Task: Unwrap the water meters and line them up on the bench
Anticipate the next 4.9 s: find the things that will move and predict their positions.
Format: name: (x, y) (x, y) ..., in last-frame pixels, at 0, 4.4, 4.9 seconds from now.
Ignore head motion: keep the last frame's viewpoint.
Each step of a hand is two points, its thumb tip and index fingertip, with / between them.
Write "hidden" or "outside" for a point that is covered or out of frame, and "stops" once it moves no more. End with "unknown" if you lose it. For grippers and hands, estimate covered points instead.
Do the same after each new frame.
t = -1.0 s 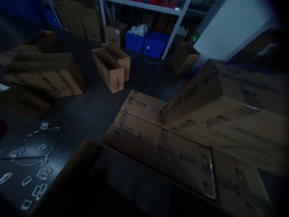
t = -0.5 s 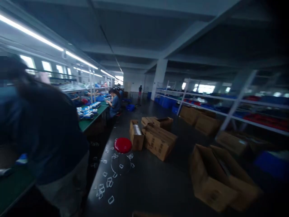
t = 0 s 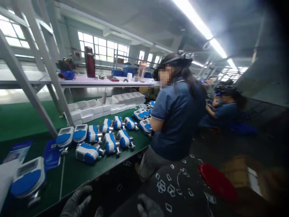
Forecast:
blue and white water meter: (80, 133) hidden (43, 145)

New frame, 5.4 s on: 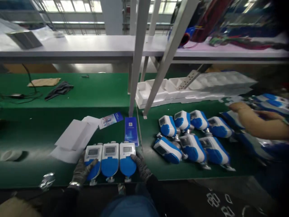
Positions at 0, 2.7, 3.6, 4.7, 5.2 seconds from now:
roll of silver labels: hidden (274, 95) (248, 134) (266, 140) (246, 141)
left hand: (95, 158)/(88, 151) (279, 111)/(249, 104) (255, 141)/(262, 130) (269, 145)/(263, 140) (243, 145)/(233, 136)
right hand: (132, 155)/(130, 149) (288, 105)/(280, 99) (258, 142)/(236, 132) (275, 138)/(284, 133) (260, 142)/(268, 140)

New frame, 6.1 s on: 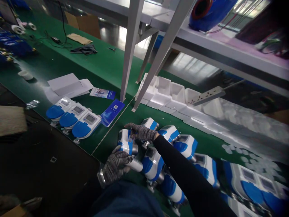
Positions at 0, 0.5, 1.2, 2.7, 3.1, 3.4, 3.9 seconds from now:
roll of silver labels: (135, 164) (135, 163) (135, 163) (170, 159) (170, 153) (168, 152) (165, 151)
left hand: (129, 170)/(132, 160) (130, 168)/(133, 158) (130, 168)/(133, 158) (160, 157)/(155, 149) (163, 154)/(160, 148) (163, 152)/(158, 145) (161, 151)/(156, 146)
right hand: (132, 137)/(126, 126) (131, 133)/(124, 125) (129, 137)/(124, 124) (187, 164)/(198, 160) (187, 160)/(196, 153) (186, 158)/(192, 154) (180, 158)/(185, 153)

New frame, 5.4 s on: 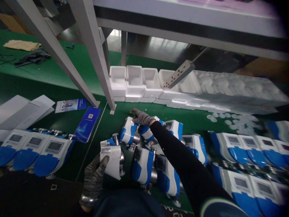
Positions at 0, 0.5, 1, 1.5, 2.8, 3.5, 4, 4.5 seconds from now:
roll of silver labels: (111, 158) (112, 155) (129, 160) (132, 163) (118, 149) (119, 149) (131, 147) (136, 197)
left hand: (110, 158)/(106, 155) (111, 155)/(108, 151) (123, 161)/(122, 152) (130, 165)/(130, 155) (107, 158)/(114, 150) (111, 156)/(117, 149) (126, 151)/(123, 142) (127, 202)/(128, 178)
right hand: (134, 120)/(131, 113) (137, 115)/(138, 108) (133, 158)/(132, 152) (138, 165)/(135, 156) (161, 122)/(161, 114) (159, 123)/(160, 114) (156, 129)/(155, 121) (158, 216)/(164, 210)

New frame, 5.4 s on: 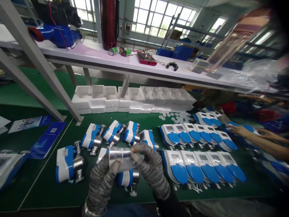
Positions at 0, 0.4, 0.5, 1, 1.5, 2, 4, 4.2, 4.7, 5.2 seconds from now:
roll of silver labels: (121, 157) (123, 153) (118, 157) (107, 160) (109, 154) (110, 152) hidden (112, 162) (117, 159) (119, 157)
left hand: (117, 160)/(118, 155) (114, 166)/(117, 159) (110, 168)/(114, 159) (105, 159)/(104, 160) (109, 151)/(107, 152) (103, 142)/(106, 140) unknown
right hand: (135, 153)/(135, 150) (139, 152)/(137, 149) (145, 129)/(144, 127) (135, 126)/(131, 120) (135, 123)/(132, 118) (134, 127)/(133, 117) (153, 136)/(147, 128) (151, 134)/(145, 127) (151, 133)/(145, 126) (150, 127)/(149, 125)

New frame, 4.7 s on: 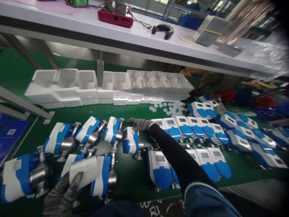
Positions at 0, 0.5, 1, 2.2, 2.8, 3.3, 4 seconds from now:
roll of silver labels: (84, 171) (85, 170) (90, 184) (41, 193) (28, 199) (30, 199) (65, 191)
left hand: (77, 187)/(79, 174) (75, 184)/(82, 174) (85, 193)/(87, 175) (35, 200)/(44, 186) (26, 207)/(28, 198) (28, 204)/(29, 196) (57, 205)/(59, 188)
right hand: (134, 131)/(128, 122) (134, 124)/(134, 121) (101, 179)/(100, 167) (101, 166)/(98, 159) (104, 163)/(100, 153) (104, 161)/(101, 151) (86, 171)/(85, 162)

